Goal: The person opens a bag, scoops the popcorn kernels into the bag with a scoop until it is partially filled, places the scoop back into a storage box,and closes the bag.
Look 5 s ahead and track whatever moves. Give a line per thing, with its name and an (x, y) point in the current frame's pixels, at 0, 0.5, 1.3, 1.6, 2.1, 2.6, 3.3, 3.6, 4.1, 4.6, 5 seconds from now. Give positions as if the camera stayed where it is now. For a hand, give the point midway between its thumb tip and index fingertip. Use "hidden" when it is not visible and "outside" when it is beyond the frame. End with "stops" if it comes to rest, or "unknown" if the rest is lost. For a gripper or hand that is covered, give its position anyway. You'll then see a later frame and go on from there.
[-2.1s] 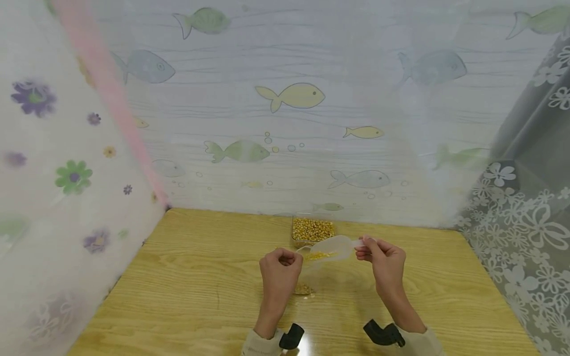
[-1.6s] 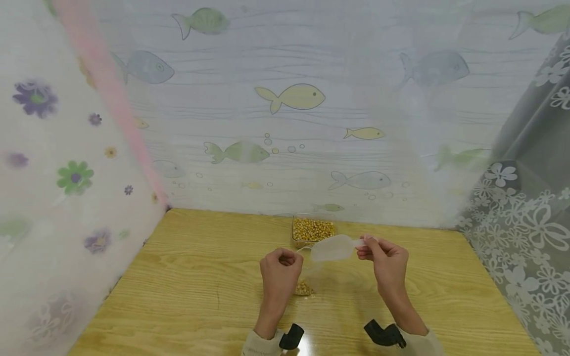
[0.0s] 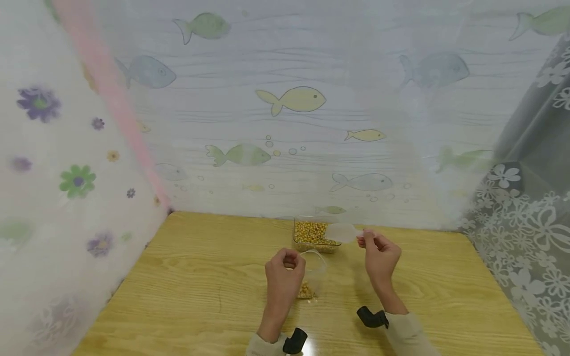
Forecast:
translucent plastic scoop: (342, 233) (336, 235) (330, 236) (331, 234) (330, 231) (330, 228) (332, 231) (330, 236) (333, 246) stops
right hand: (362, 229) (350, 231) (347, 231) (349, 229) (348, 231) (350, 230) (356, 233) (356, 235) stops

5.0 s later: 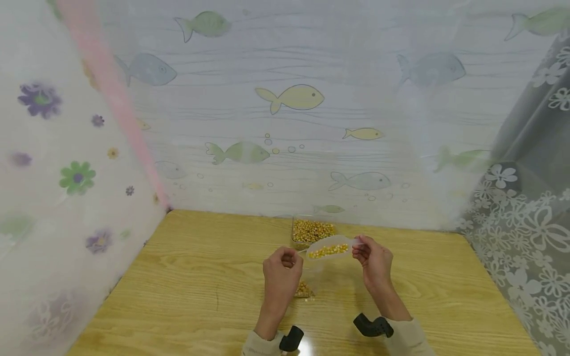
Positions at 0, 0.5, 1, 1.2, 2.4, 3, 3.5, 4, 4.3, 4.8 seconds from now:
translucent plastic scoop: (331, 247) (331, 249) (327, 253) (326, 255) (326, 252) (340, 236) (338, 233) (334, 231) (330, 232) (328, 235)
right hand: (357, 236) (356, 236) (349, 239) (347, 238) (346, 239) (355, 234) (344, 229) (347, 224) (346, 227) (345, 230)

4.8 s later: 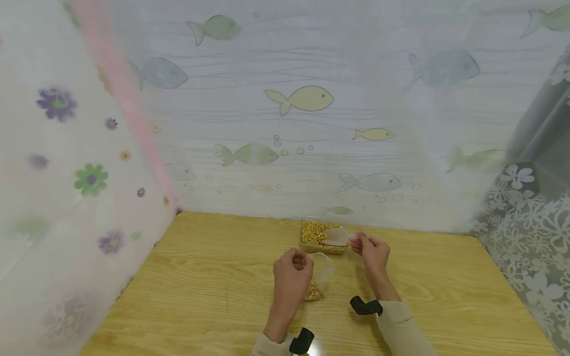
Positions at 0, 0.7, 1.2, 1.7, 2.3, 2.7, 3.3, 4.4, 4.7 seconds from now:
translucent plastic scoop: (338, 236) (339, 236) (340, 234) (339, 229) (337, 227) (336, 230) (340, 245) (333, 255) (334, 256)

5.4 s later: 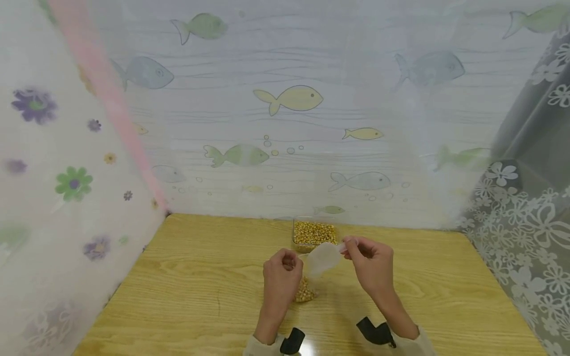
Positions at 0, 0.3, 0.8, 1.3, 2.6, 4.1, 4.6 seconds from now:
translucent plastic scoop: (325, 256) (328, 255) (342, 233) (342, 238) (331, 238) (328, 230) (328, 229)
right hand: (340, 241) (347, 240) (367, 226) (358, 232) (345, 233) (348, 232) (349, 231)

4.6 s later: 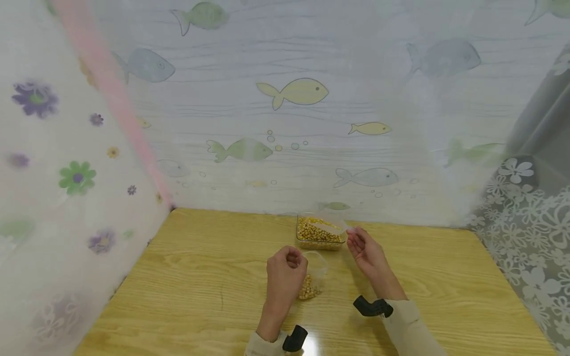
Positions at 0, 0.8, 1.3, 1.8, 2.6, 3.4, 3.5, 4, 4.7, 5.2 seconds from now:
translucent plastic scoop: (332, 224) (336, 234) (340, 243) (342, 254) (333, 256) (331, 259) (330, 260) (328, 266) (330, 254) (343, 239)
right hand: (353, 227) (359, 234) (364, 238) (366, 245) (356, 242) (352, 245) (351, 246) (345, 253) (352, 244) (367, 236)

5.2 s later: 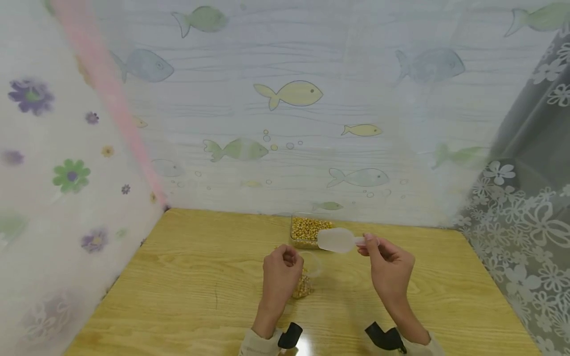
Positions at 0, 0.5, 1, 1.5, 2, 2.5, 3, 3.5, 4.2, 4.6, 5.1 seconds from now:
translucent plastic scoop: (338, 239) (342, 232) (342, 230) (331, 229) (328, 232) (328, 233) (328, 231) (329, 229) stops
right hand: (362, 236) (360, 231) (354, 225) (343, 223) (342, 227) (343, 228) (345, 227) (347, 225) (347, 228) (349, 227) (353, 229)

